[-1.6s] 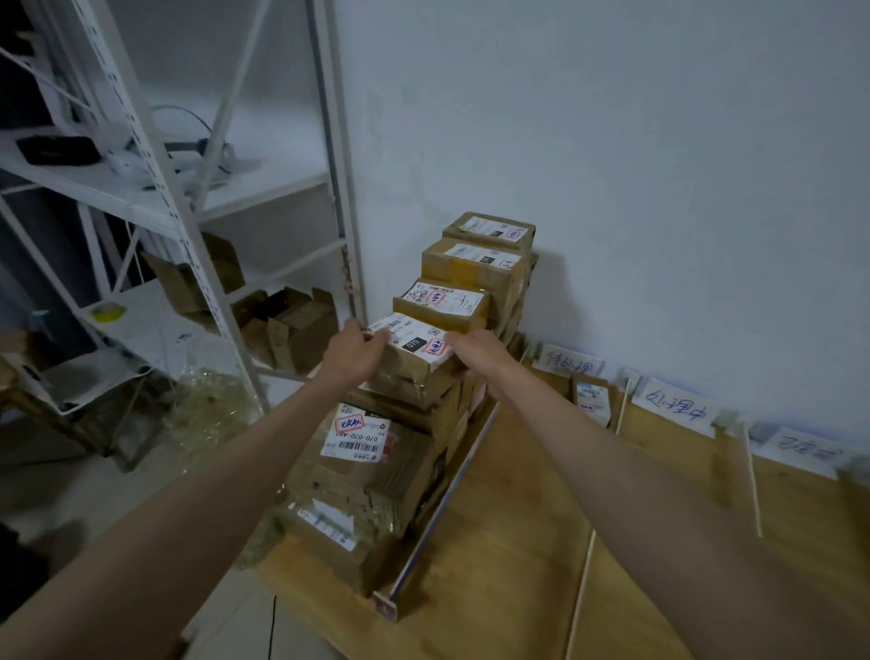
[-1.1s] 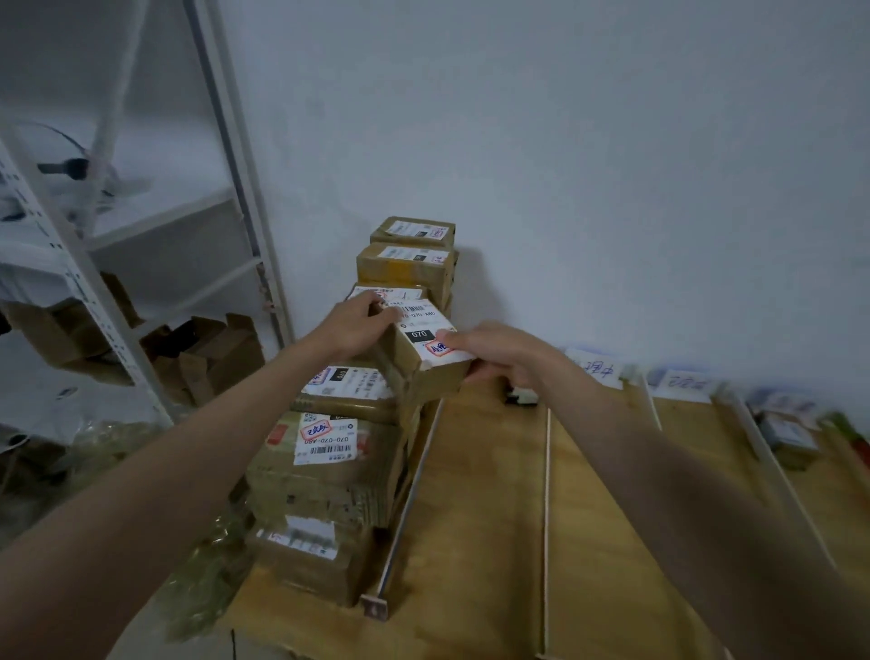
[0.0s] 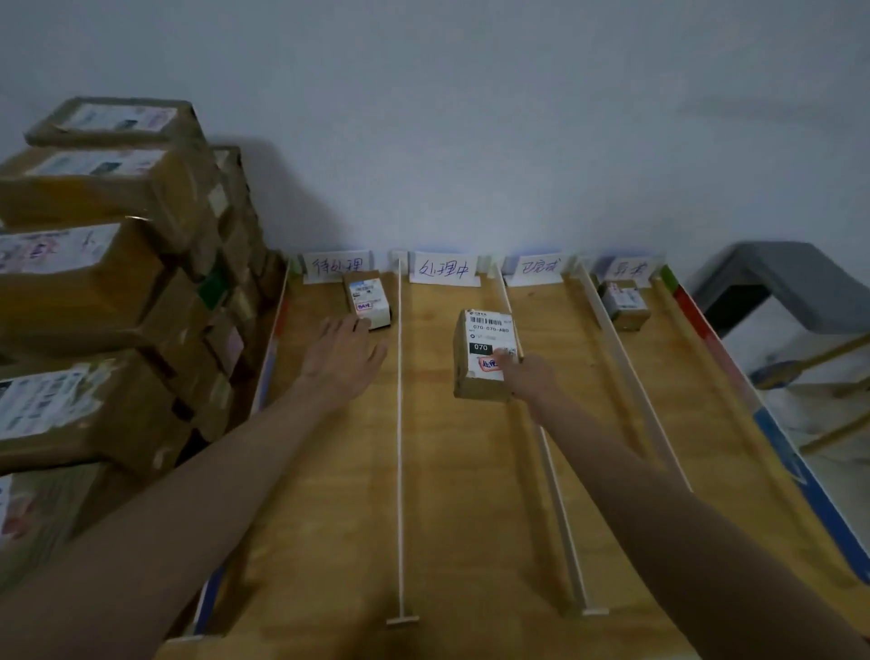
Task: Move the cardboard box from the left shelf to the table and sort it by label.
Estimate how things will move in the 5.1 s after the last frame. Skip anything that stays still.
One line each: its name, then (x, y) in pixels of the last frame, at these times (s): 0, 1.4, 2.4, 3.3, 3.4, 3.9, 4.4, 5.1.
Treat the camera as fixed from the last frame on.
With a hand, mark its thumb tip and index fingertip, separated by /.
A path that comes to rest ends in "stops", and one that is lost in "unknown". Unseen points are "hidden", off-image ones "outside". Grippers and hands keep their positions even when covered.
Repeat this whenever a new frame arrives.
small cardboard box with white label: (484, 354) (429, 302) stops
yellow-taped box with scribbled label: (71, 279) (71, 279) (71, 279) (66, 277) (65, 278) (43, 271) (108, 318) (278, 464)
left hand: (383, 338)/(365, 325) (368, 311)/(359, 302) (160, 400)/(146, 378) outside outside outside outside (239, 465)/(215, 474)
right hand: (498, 345)/(500, 365) (442, 292)/(449, 284) (309, 352)/(334, 328) (84, 239)/(139, 264) (86, 239)/(135, 266) (87, 231)/(127, 246) (140, 251)/(165, 266) (392, 411)/(387, 452)

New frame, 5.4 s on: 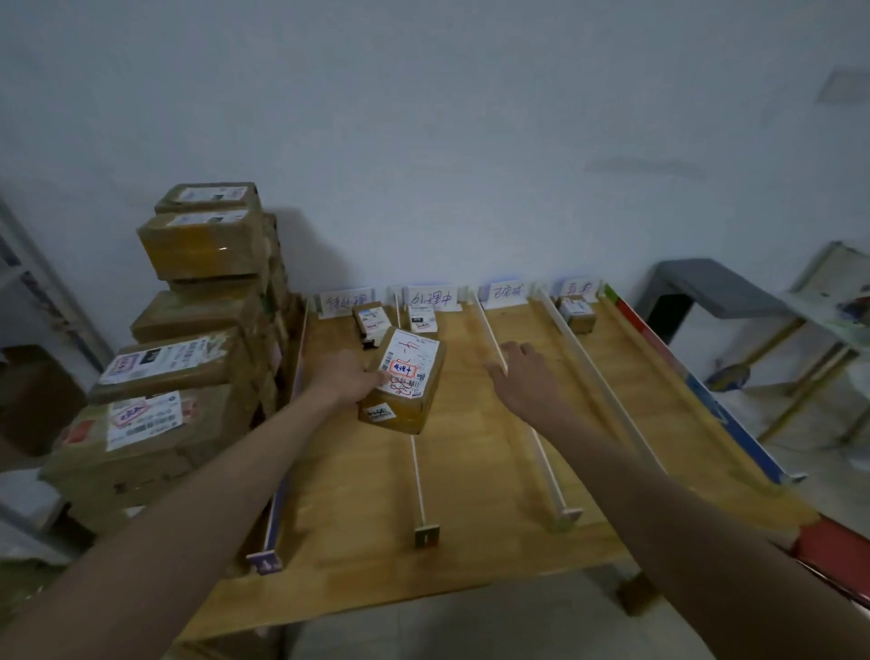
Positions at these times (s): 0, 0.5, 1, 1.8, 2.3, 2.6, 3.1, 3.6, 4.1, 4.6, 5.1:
yellow-taped box with scribbled label: (402, 378) (500, 363) (492, 331) (466, 315) (461, 322) stops
cardboard box with yellow tape stripe: (204, 242) (204, 242) (204, 242) (204, 242) (204, 242) (204, 242) (204, 242) (204, 242) (204, 242) (218, 251) (221, 247)
left hand: (388, 372)/(373, 382) (490, 360)/(473, 384) (482, 331)/(477, 351) (460, 317)/(455, 330) (457, 323)/(450, 335) (459, 314)/(448, 323) (439, 311)/(420, 309) (315, 335)/(291, 342) (170, 278)/(152, 281) (147, 213)/(134, 229) (152, 207)/(156, 227)
right hand: (491, 363)/(504, 349) (578, 346)/(579, 334) (566, 313)/(568, 302) (536, 314)/(538, 308) (536, 320)/(539, 315) (537, 307)/(540, 301) (504, 293)/(503, 281) (415, 301)/(411, 284) (290, 258)/(297, 244) (242, 207)/(265, 224) (248, 211)/(251, 227)

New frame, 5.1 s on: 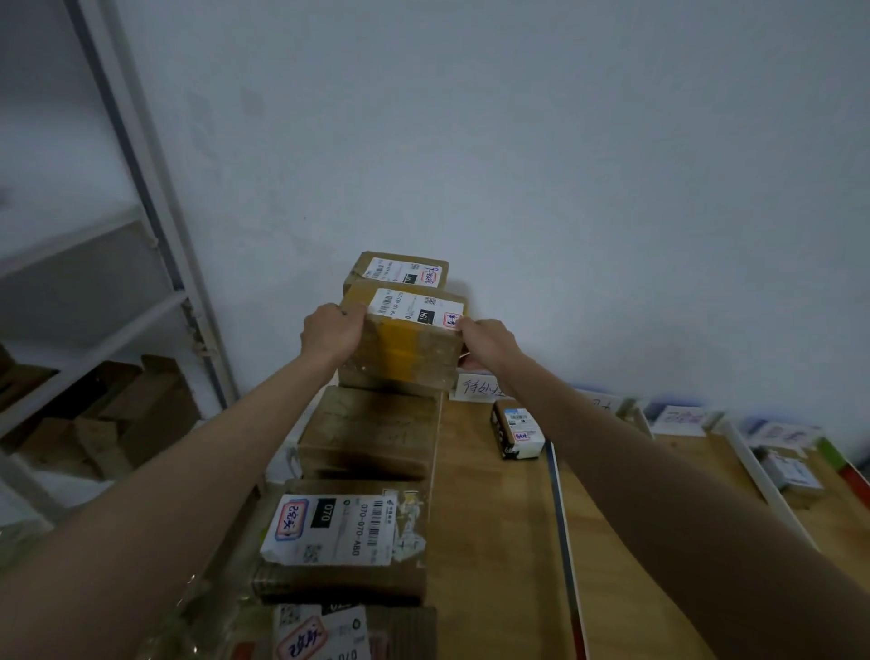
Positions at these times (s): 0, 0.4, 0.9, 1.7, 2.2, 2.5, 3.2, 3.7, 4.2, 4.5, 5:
cardboard box with yellow tape stripe: (404, 339) (437, 352) (615, 424) outside outside outside outside (810, 492) (833, 499) stops
left hand: (358, 298)/(352, 317) (401, 293)/(392, 296) (574, 359)/(538, 341) outside outside outside outside/(850, 505) (848, 516)/(810, 500) outside/(829, 498) outside/(838, 493) outside
right hand: (464, 320)/(456, 334) (490, 333)/(489, 355) (684, 433)/(688, 455) outside outside outside outside outside outside outside outside

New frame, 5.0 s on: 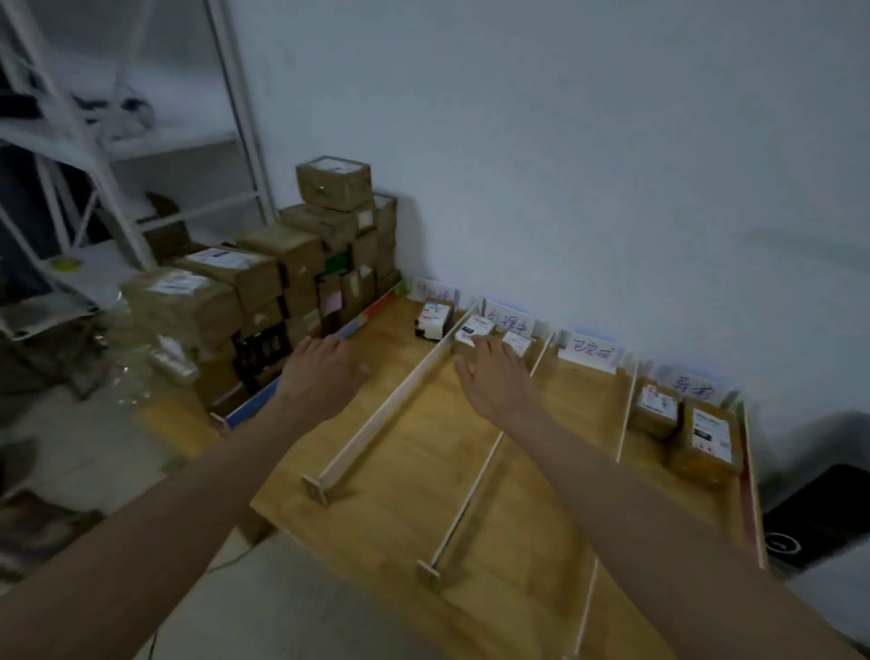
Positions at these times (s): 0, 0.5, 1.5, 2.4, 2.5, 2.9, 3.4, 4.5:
worn cardboard box with overhanging label: (181, 305) (181, 305) (187, 305) (160, 319) (172, 332) (287, 384) (471, 428) (559, 376)
left hand: (365, 365)/(347, 350) (208, 333)/(196, 325) (145, 271)/(141, 291) (128, 274)/(124, 290) (136, 284)/(134, 298) (229, 326)/(223, 338) (377, 372)/(382, 356) (503, 355)/(499, 347)
right hand: (459, 354)/(475, 338) (298, 315)/(317, 306) (211, 286)/(231, 301) (176, 306)/(194, 315) (186, 320)/(207, 328) (292, 379)/(317, 391) (472, 438)/(494, 458) (566, 376)/(565, 399)

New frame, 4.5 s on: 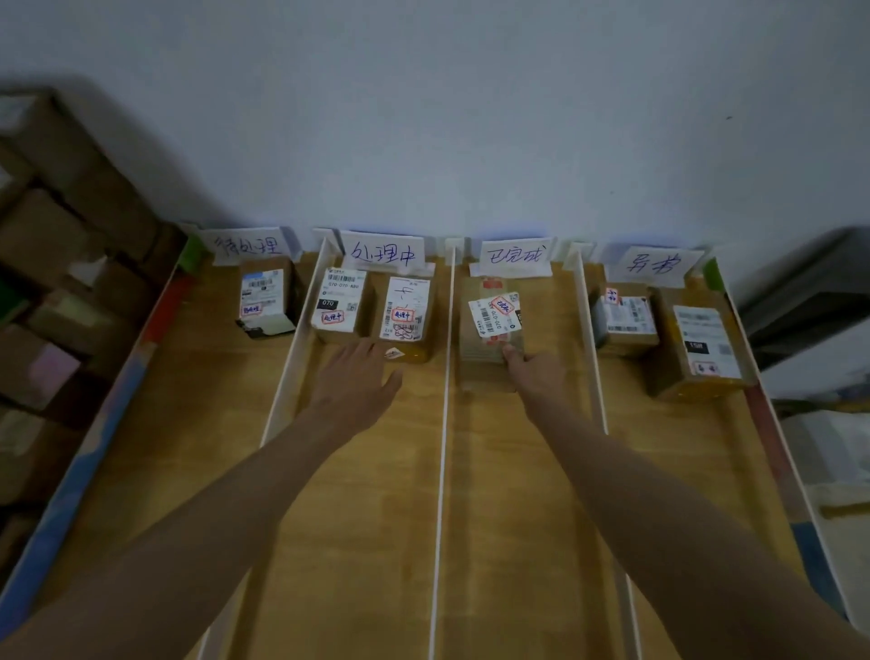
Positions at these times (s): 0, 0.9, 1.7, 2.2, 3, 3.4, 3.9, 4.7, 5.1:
left hand: (400, 365)/(388, 344) (222, 410)/(212, 386) outside outside outside outside outside outside outside
right hand: (505, 343)/(513, 372) (377, 362)/(401, 318) outside outside outside outside outside outside outside

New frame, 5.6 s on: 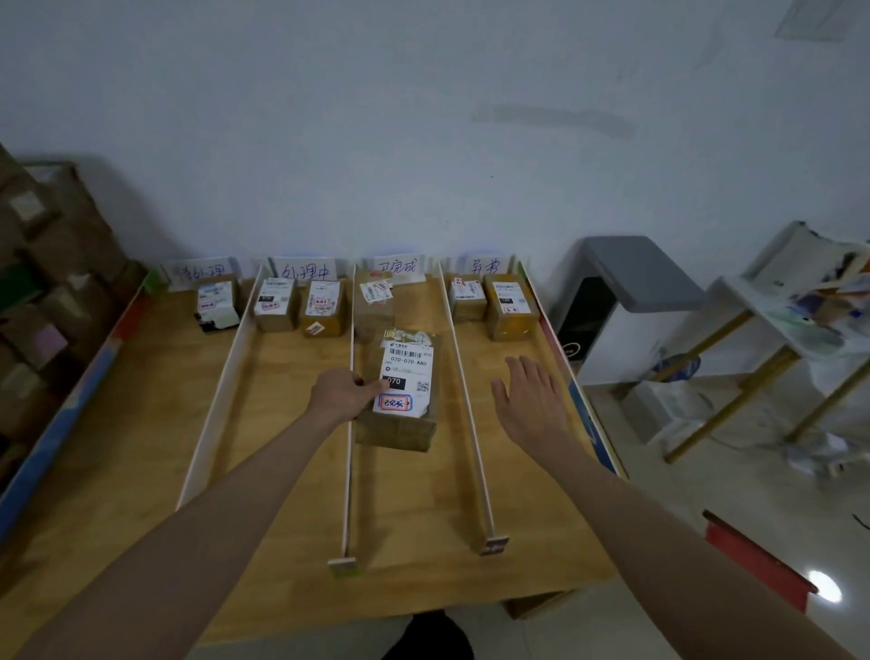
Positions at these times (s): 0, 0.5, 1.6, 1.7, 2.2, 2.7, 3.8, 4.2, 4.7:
clear-taped cardboard box with torn label: (401, 389) (425, 313) (425, 309) (424, 309) (426, 299) (426, 305) (426, 305) (426, 305) hidden
left hand: (392, 382)/(365, 406) (419, 299)/(405, 305) (427, 306)/(416, 286) (428, 318)/(419, 296) (432, 301)/(418, 287) (365, 308)/(350, 297) outside outside outside
right hand: (497, 376)/(508, 361) (503, 306)/(509, 299) (476, 315)/(481, 310) (476, 317)/(480, 311) (488, 313)/(493, 308) (461, 296)/(468, 286) (11, 393)/(46, 366) outside outside

